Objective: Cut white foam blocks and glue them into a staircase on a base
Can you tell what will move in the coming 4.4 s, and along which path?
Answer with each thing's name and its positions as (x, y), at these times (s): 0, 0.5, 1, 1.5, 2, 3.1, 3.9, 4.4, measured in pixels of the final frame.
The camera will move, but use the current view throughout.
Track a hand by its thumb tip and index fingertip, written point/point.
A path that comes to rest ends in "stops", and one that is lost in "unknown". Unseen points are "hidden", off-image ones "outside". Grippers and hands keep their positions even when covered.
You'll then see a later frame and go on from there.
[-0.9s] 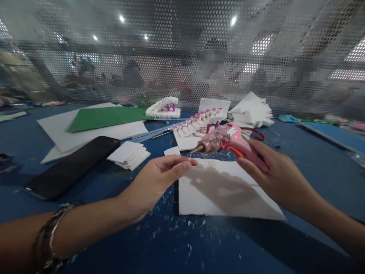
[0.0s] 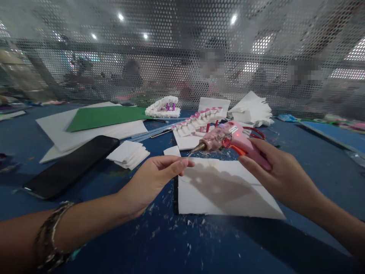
pink hot glue gun: (233, 137) (236, 133) (241, 131) (261, 128) (278, 127) (273, 130) (270, 131) (270, 130)
small white foam square: (172, 151) (172, 151) (172, 151) (172, 151) (172, 151) (166, 133) (155, 127) (160, 127)
left hand: (190, 160)/(190, 172) (180, 155)/(176, 166) (158, 137)/(150, 142) (154, 132)/(141, 137) (169, 156)/(160, 148) (153, 124)/(167, 135) (143, 129)/(162, 125) (149, 121)/(167, 121)
right hand: (239, 156)/(241, 154) (243, 151)/(248, 153) (247, 146)/(250, 144) (262, 141)/(281, 149) (277, 141)/(303, 146) (277, 145)/(285, 142) (274, 145)/(280, 141) (273, 144)/(280, 142)

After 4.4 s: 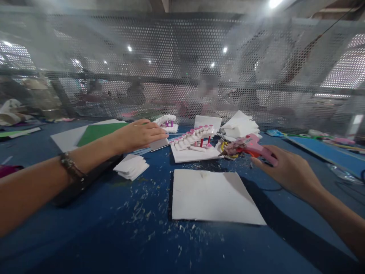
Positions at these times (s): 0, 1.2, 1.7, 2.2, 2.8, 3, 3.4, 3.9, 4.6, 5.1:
pink hot glue gun: (249, 145) (240, 149) (212, 137) (212, 138) (213, 140) (217, 138) (229, 135) (234, 136) (234, 140) (217, 152)
small white foam square: (159, 143) (162, 148) (165, 148) (168, 151) (168, 147) (165, 142) (160, 135) (159, 122) (147, 117) (167, 143)
left hand: (150, 138)/(165, 138) (155, 152)/(167, 139) (160, 157)/(170, 140) (162, 161)/(175, 142) (161, 156)/(172, 138) (159, 150)/(170, 134) (157, 136)/(168, 129) (151, 120)/(167, 116) (147, 127)/(148, 106) (163, 153)/(166, 138)
right hand: (251, 157)/(260, 155) (241, 160)/(251, 162) (220, 152)/(220, 143) (222, 154)/(219, 140) (224, 156)/(220, 142) (227, 154)/(223, 140) (238, 152)/(234, 139) (242, 149)/(239, 144) (234, 152)/(240, 148) (219, 168)/(226, 162)

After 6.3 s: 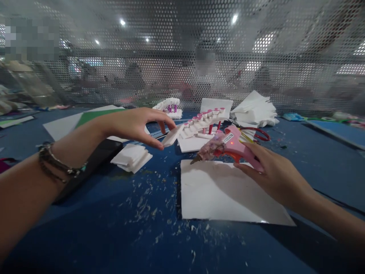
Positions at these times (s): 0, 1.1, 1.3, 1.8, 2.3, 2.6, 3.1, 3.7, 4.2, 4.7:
small white foam square: (173, 136) (188, 134) (187, 134) (188, 136) (188, 138) (187, 141) (185, 137) stops
left hand: (164, 146)/(174, 130) (180, 149)/(186, 130) (180, 149)/(185, 130) (180, 151)/(187, 131) (179, 152)/(187, 132) (180, 155)/(186, 137) (180, 151)/(184, 132) stops
right hand: (235, 161)/(238, 149) (235, 165)/(236, 159) (236, 165)/(237, 157) (235, 164)/(236, 159) (236, 163)/(235, 157) (235, 163)/(236, 158) (235, 163)/(237, 158) (235, 161)/(235, 154) (235, 160)/(236, 156) (235, 159)/(236, 151)

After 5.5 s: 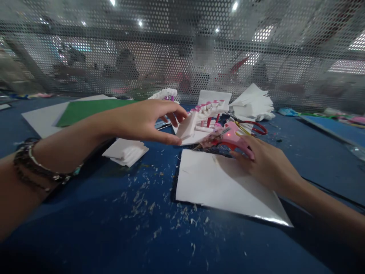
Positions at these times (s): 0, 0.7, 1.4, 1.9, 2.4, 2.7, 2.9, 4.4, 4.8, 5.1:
pink hot glue gun: (226, 136) (240, 138) (252, 146) (253, 146) (246, 143) (245, 145) (244, 144) (222, 139) stops
small white foam square: (187, 126) (193, 137) (194, 149) (194, 152) (191, 152) stops
left hand: (180, 142)/(187, 120) (187, 150)/(193, 128) (195, 162)/(194, 140) (193, 163)/(192, 143) (192, 162)/(190, 144) (190, 163)/(189, 145) (189, 164)/(188, 148) stops
right hand: (234, 151)/(237, 148) (244, 154)/(265, 159) (256, 165)/(265, 168) (258, 166)/(265, 168) (249, 162)/(273, 168) (249, 164)/(268, 170) (248, 164)/(265, 169) (222, 154)/(235, 152) (227, 150)/(231, 143) (227, 151)/(231, 143)

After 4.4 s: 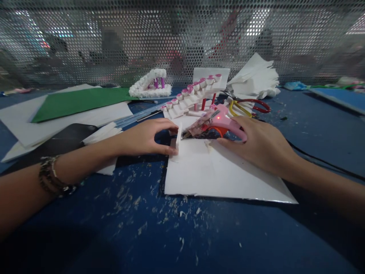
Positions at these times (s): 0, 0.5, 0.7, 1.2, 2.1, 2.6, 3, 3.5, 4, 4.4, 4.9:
pink hot glue gun: (216, 120) (216, 117) (216, 118) (216, 117) (217, 125) (218, 122) (225, 116) (324, 112) (340, 121) (358, 132) (358, 132)
right hand: (218, 139)/(232, 135) (223, 134)/(229, 125) (223, 135)/(228, 125) (227, 134)/(230, 126) (231, 139)/(231, 132) (231, 137)/(232, 133) (230, 135)/(239, 132) (321, 128)/(361, 142) unknown

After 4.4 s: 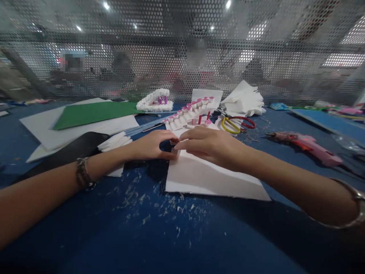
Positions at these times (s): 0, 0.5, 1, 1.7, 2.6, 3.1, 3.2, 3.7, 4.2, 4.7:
small white foam square: (177, 150) (180, 150) (180, 148) (181, 150) (185, 148) stops
right hand: (190, 151)/(177, 152) (187, 147)/(179, 150) (200, 132)/(191, 131) (215, 118)/(213, 125) (214, 122)/(207, 127) (210, 122)/(215, 131) (212, 123)/(217, 131) (238, 115)/(233, 123) (280, 94)/(282, 107) (208, 135)/(203, 128)

